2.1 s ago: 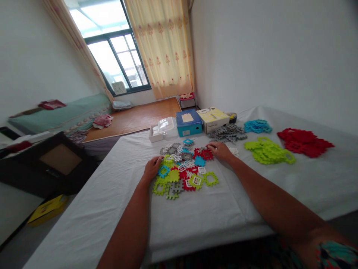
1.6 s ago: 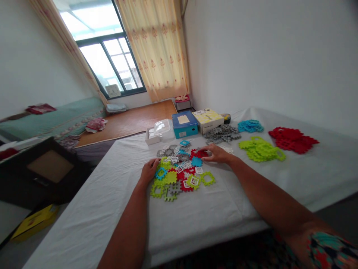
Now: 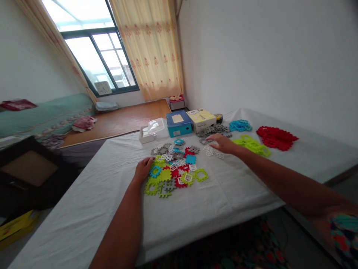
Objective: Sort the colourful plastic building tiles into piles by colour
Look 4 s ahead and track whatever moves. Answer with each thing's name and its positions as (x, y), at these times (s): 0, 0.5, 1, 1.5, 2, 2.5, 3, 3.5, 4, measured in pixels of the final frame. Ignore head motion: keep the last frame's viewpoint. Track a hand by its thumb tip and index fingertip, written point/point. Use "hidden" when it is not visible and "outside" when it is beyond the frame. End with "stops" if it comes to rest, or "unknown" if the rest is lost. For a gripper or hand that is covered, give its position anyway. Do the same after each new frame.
red plastic tile: (189, 152) (189, 152) (188, 155) (192, 149) (232, 135) hidden hidden hidden hidden
red square frame tile: hidden hidden hidden hidden (190, 151) (190, 151) (190, 151) (198, 147) (295, 133)
right hand: (211, 144)/(207, 140) (191, 154)/(188, 146) (192, 157)/(191, 156) (196, 148)/(194, 144) (237, 135)/(237, 134) unknown

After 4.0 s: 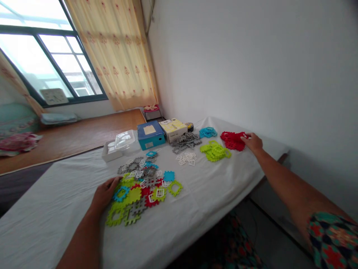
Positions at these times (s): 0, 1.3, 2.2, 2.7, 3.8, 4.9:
solid blue square tile: (169, 176) (168, 177) (208, 132) hidden hidden hidden
blue plastic tile: hidden hidden (149, 165) (149, 165) (163, 167) (200, 133)
right hand: (241, 137)/(245, 135) (172, 181)/(168, 172) (210, 137)/(209, 132) (194, 135)/(195, 133) (163, 167)/(157, 166) (194, 130)/(194, 128)

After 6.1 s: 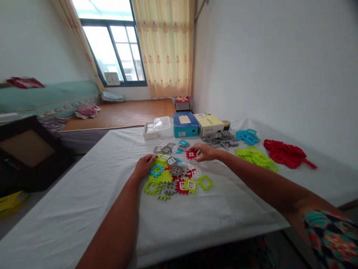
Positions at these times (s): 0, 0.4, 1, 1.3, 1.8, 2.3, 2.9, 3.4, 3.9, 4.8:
small red frame tile: (191, 153) (231, 132) (245, 132) (252, 131) (252, 131) (252, 131) (252, 131) (252, 131) (252, 131) (278, 142)
blue square frame tile: (179, 161) (179, 161) (179, 161) (179, 161) (179, 160) (176, 158) (206, 150) (253, 136) hidden hidden
right hand: (196, 161)/(189, 153) (231, 136)/(232, 134) (242, 126)/(242, 123) (187, 166)/(183, 159) (179, 156)/(176, 155) (176, 167)/(173, 157) (207, 147)/(207, 146) (259, 136)/(259, 135) (254, 132)/(257, 131) (275, 140)/(277, 137)

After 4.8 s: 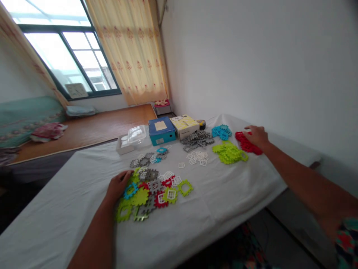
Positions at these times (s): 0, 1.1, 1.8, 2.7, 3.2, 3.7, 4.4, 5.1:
lime green frame tile: (185, 188) (210, 158) hidden hidden hidden hidden hidden hidden
lime green square tile: (171, 195) (171, 195) (171, 195) (212, 152) (217, 152) hidden hidden hidden
red square tile: (161, 200) (161, 200) (161, 200) (161, 200) (161, 200) (162, 197) (172, 192) (231, 146)
right hand: (243, 132)/(245, 129) (208, 165)/(206, 156) (179, 200)/(172, 187) (213, 157)/(214, 147) (214, 157)/(213, 149) (163, 203)/(159, 198) (173, 202)/(168, 187) (225, 145)/(225, 140)

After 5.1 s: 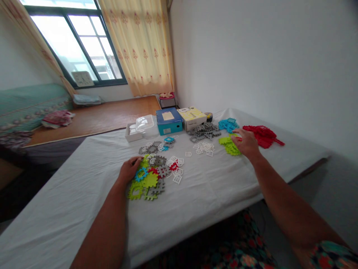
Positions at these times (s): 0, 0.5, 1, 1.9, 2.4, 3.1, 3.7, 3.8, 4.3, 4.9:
red square tile: (238, 137) (239, 139) (268, 139) hidden hidden hidden hidden hidden hidden hidden
red toothed tile: (174, 166) (174, 166) (174, 166) (175, 168) (183, 162) (199, 164) (269, 138) hidden hidden hidden
solid lime green tile: (150, 180) (150, 180) (150, 180) (150, 180) (150, 180) (150, 180) (150, 180) (150, 180) (150, 180) (161, 174)
right hand: (232, 137)/(232, 132) (237, 140)/(240, 138) (265, 142)/(271, 136) (180, 170)/(171, 167) (188, 161)/(185, 161) (202, 168)/(198, 160) (265, 139)/(266, 135) (256, 138)/(255, 134) (174, 183)/(168, 179) (163, 182)/(160, 173)

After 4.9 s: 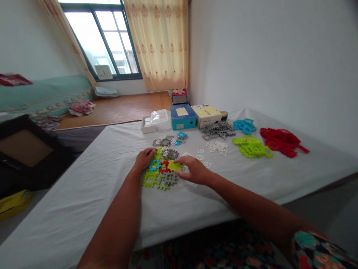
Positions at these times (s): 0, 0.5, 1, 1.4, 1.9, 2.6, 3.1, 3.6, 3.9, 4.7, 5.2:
solid lime green tile: (175, 166) (255, 142) (251, 145) (250, 145) hidden hidden hidden hidden hidden hidden hidden
grey plastic tile: (176, 163) (176, 163) (176, 163) (176, 163) (177, 164) (198, 145) (215, 122) hidden hidden hidden hidden
right hand: (176, 173)/(174, 165) (250, 143)/(252, 137) (249, 147)/(250, 141) (245, 146)/(246, 139) (179, 170)/(175, 162) (197, 150)/(197, 144) (209, 121)/(211, 116) (173, 163)/(170, 152) (179, 156)/(174, 148) (196, 132)/(195, 129) (179, 150)/(179, 147)

